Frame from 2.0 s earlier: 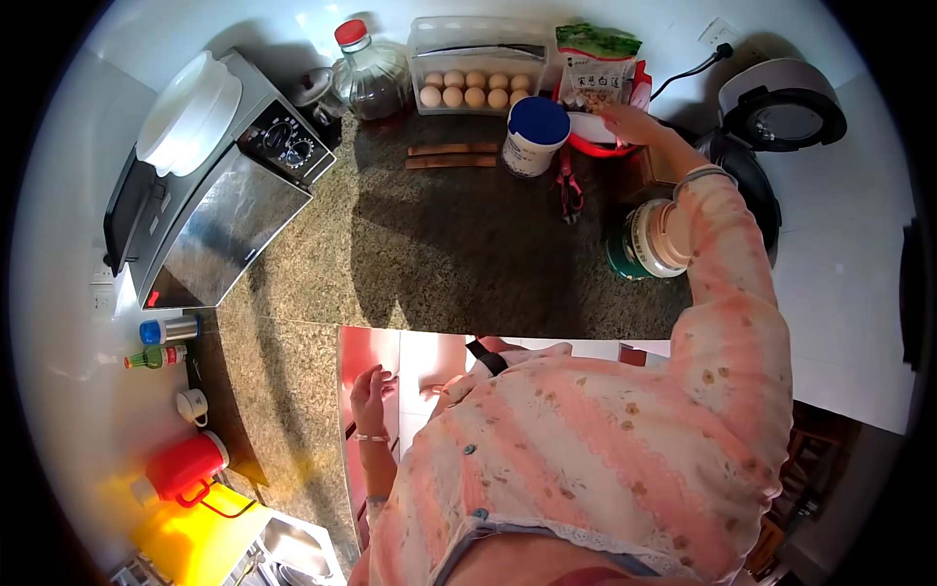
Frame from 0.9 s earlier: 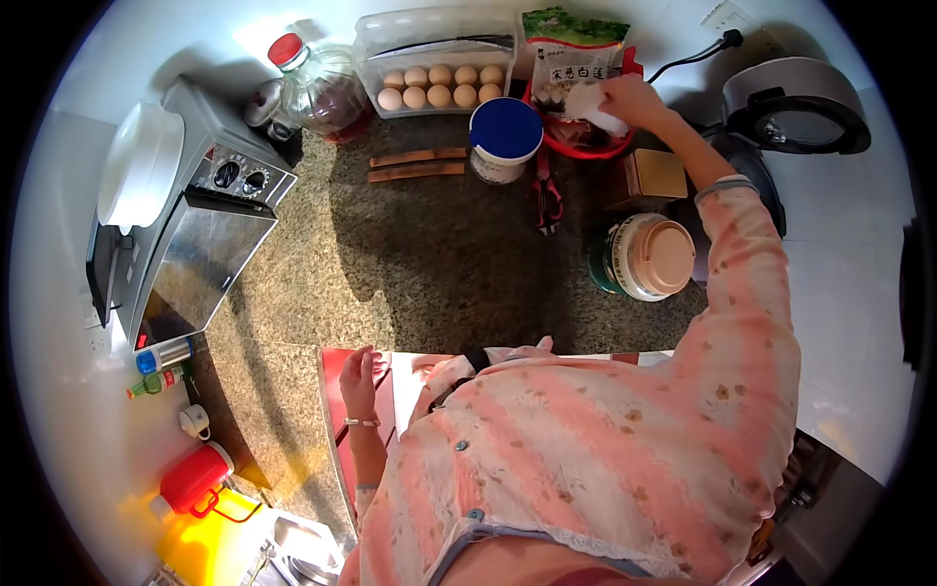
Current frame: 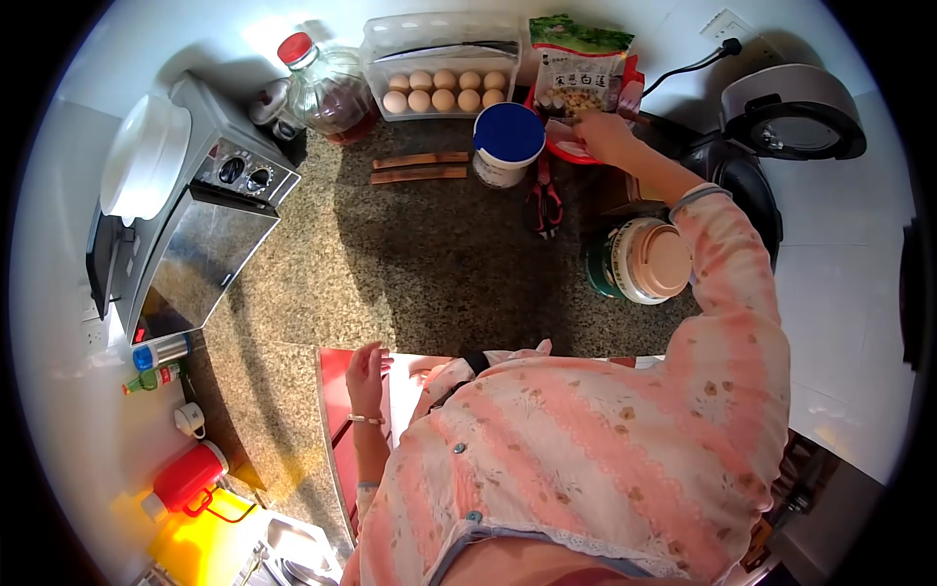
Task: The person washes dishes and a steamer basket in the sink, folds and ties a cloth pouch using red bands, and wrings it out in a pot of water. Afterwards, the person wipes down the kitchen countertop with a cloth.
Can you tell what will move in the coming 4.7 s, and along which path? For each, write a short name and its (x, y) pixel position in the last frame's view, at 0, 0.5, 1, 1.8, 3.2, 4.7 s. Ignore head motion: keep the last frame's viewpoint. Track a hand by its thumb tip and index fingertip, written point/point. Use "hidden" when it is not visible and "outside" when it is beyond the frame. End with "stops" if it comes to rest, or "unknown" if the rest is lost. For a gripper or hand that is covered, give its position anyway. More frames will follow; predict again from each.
small red and clear packet: (631, 88) (631, 88) (629, 88) (608, 110) hidden hidden
left hand: (375, 350)/(378, 344) (375, 355)/(378, 348) (375, 354)/(378, 347) (384, 351)/(386, 345) (386, 368)/(383, 360) outside/(442, 585)
right hand: (586, 140)/(586, 137) (599, 93)/(605, 89) (621, 83)/(631, 82) (616, 111)/(602, 94) (523, 91)/(509, 66) (362, 566)/(365, 561)

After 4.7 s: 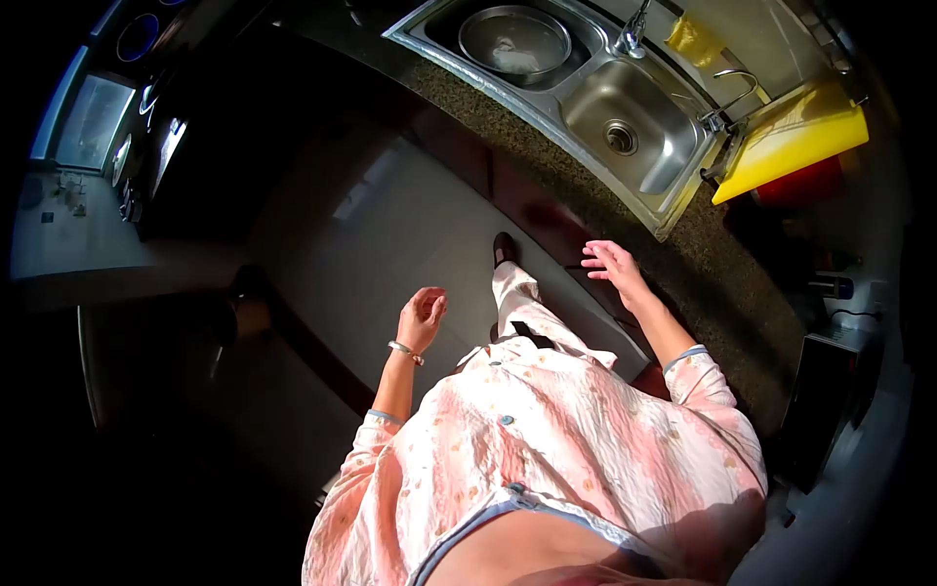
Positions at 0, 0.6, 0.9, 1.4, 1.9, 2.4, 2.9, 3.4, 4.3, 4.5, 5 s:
white cloth: (511, 56) (511, 56) (511, 56) (520, 37) (514, 17) (502, 64) outside (510, 20) (487, 29) (483, 16) outside
left hand: (444, 298)/(444, 294) (378, 206)/(380, 208) (344, 175)/(345, 178) (324, 93)/(325, 94) (355, 81)/(358, 79) (415, 39)/(417, 35) (498, 32)/(501, 23) (496, 13)/(504, 6) (469, 10)/(485, 10) outside outside/(526, 15)
right hand: (596, 248)/(587, 246) (529, 50)/(532, 48) (504, 48)/(520, 37) (534, 30)/(536, 27) (531, 13)/(541, 7) (513, 53)/(507, 60) outside (521, 44)/(539, 47) (510, 40)/(501, 38) (518, 43)/(512, 43) outside

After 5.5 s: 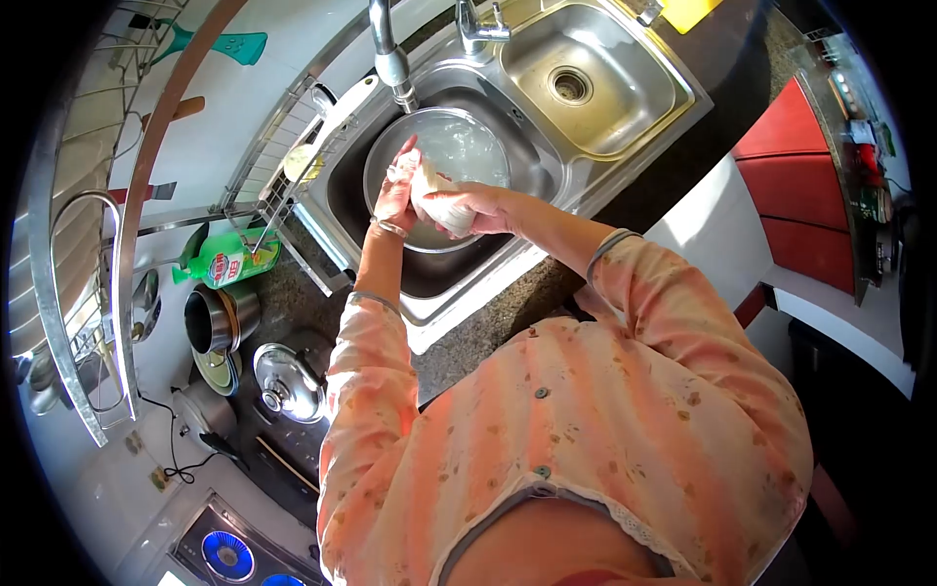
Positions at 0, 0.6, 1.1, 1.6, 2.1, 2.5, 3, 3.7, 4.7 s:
white cloth: (441, 202) (436, 206) (440, 215) (443, 201) (451, 221) (457, 214) (466, 225) (479, 223) (677, 199)
left hand: (415, 153)/(418, 137) (425, 187)/(433, 187) (413, 172)/(424, 172) (423, 154)/(436, 168) (416, 200)/(425, 206) (433, 213)/(443, 210) (445, 227)/(464, 223) (476, 265)/(463, 245) (651, 228)/(642, 218)
right hand: (427, 196)/(422, 202) (443, 219)/(449, 191) (437, 222)/(426, 225) (437, 225)/(447, 204) (465, 229)/(465, 210) (446, 187)/(458, 180) (469, 159)/(457, 184) (459, 211)/(461, 184) (722, 196)/(696, 171)

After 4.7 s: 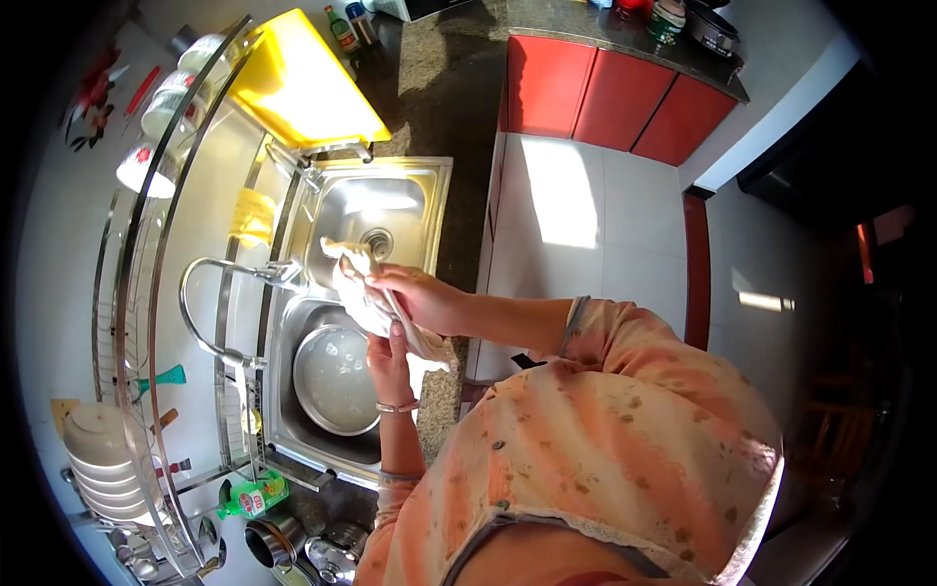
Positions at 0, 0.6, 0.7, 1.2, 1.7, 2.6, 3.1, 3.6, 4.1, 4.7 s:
white cloth: (378, 300) (633, 182) (641, 162) (613, 111) (656, 95) (715, 92) (715, 91) (661, 43) (658, 48) (676, 47)
green canister with beige lid: (666, 19) (666, 19) (666, 19) (666, 19) (666, 19) (676, 21) (666, 22) (588, 11) (595, 1) (651, 14)
left hand: (393, 327)/(398, 321) (607, 168)/(601, 170) (613, 140)/(607, 145) (588, 41)/(591, 53) (641, 84)/(626, 81) (692, 26)/outside (679, 18)/outside outside outside (663, 3)/outside
right hand: (374, 278)/(355, 282) (624, 167)/(610, 173) (634, 167)/(624, 170) (636, 121)/(636, 122) (680, 91)/(677, 91) (724, 86)/(741, 95) (724, 86)/(738, 91) (646, 36)/(653, 31) (657, 48)/(660, 40) (676, 55)/(673, 46)

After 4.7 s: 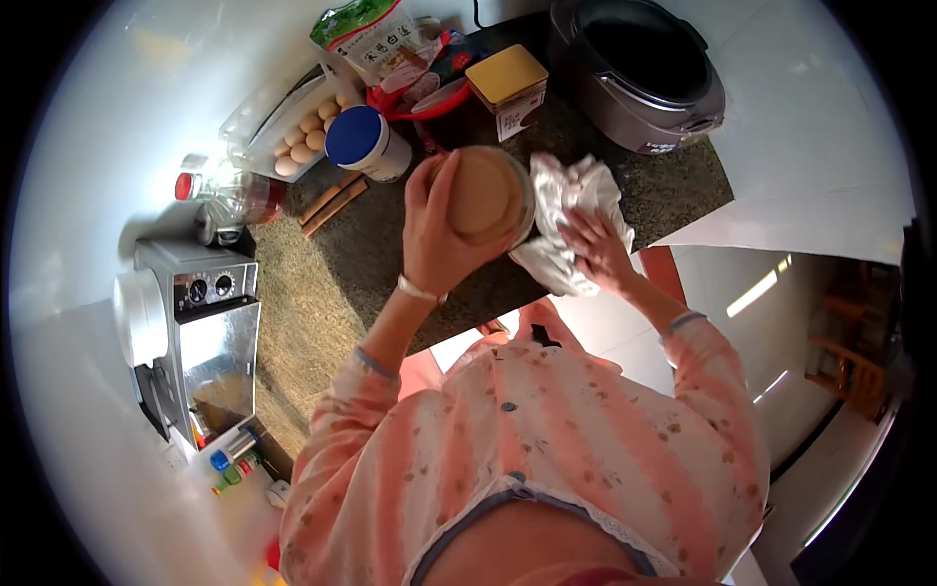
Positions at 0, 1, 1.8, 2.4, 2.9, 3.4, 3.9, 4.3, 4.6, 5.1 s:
white cloth: (571, 220) (426, 274) (385, 257) (320, 294) (459, 246) (439, 271) (450, 270) (456, 268) stops
green canister with beige lid: (485, 198) (526, 154) stops
pair of wooden sticks: (334, 204) (334, 204) (322, 264) (290, 348) (334, 232) (346, 216) (338, 213) (340, 215) (340, 210) (331, 186)
left hand: (504, 228)/(461, 155) (483, 182)/(444, 142) (321, 287)/(308, 275) (293, 354)/(289, 355) (337, 228)/(318, 222) (352, 213)/(325, 201) (347, 228)/(335, 216) (342, 228)/(336, 226) (351, 224)/(335, 202) (330, 196)/(337, 169)
right hand: (576, 258)/(563, 226) (417, 295)/(388, 280) (363, 265)/(344, 240) (322, 340)/(302, 322) (478, 277)/(455, 260) (427, 315)/(406, 305) (473, 301)/(445, 296) (479, 300)/(449, 293) stops

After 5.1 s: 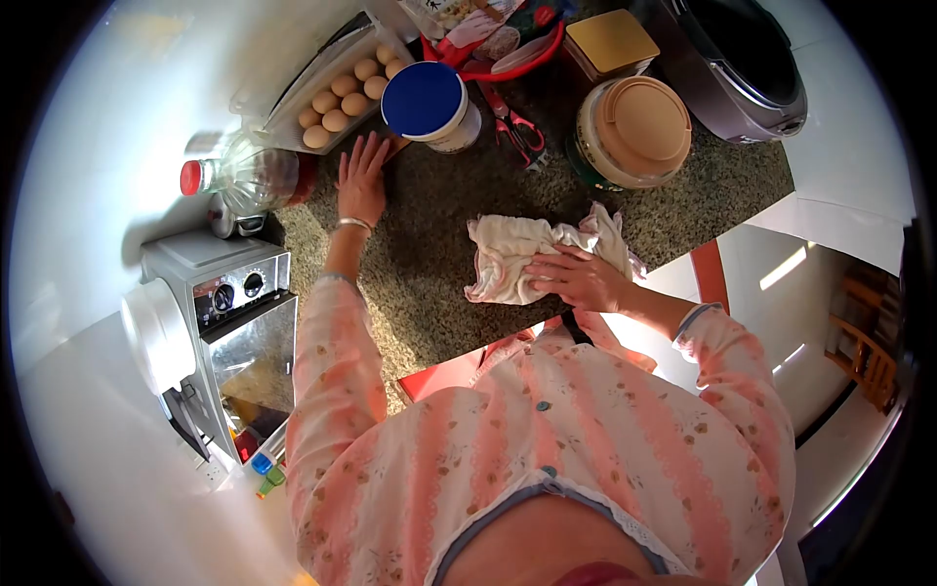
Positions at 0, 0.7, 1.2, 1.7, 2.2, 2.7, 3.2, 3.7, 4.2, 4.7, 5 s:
white cloth: (545, 258) (529, 258) (537, 257) (532, 259) (510, 272) (368, 307) (398, 480) (349, 438) (302, 421) (277, 405) (276, 405)
pair of wooden sticks: (376, 158) (365, 173) stops
white tub with blue lid: (430, 107) (430, 107) (409, 160) (422, 163) (441, 127) stops
steel flask with blue cap: (268, 457) (268, 457) (268, 457) (268, 457) (268, 457) (268, 457) (268, 457) (268, 457) (267, 457) (303, 484) (335, 506)
left hand: (379, 171)/(388, 139) (458, 187)/(371, 149) (407, 176)/(342, 153) (443, 188)/(374, 144) (412, 262)/(344, 249) (423, 466)/(398, 474) (424, 513)/(410, 518) (304, 484)/(291, 492) (263, 445)/(266, 463) (301, 477)/(297, 483) (333, 499)/(327, 504)
right hand: (567, 295)/(535, 284) (537, 301)/(511, 278) (541, 299)/(515, 277) (538, 297)/(512, 277) (534, 298)/(502, 281) (344, 324)/(325, 304) (425, 501)/(401, 497) (350, 448)/(332, 437) (297, 432)/(281, 421) (255, 410)/(245, 395) (266, 413)/(255, 407)

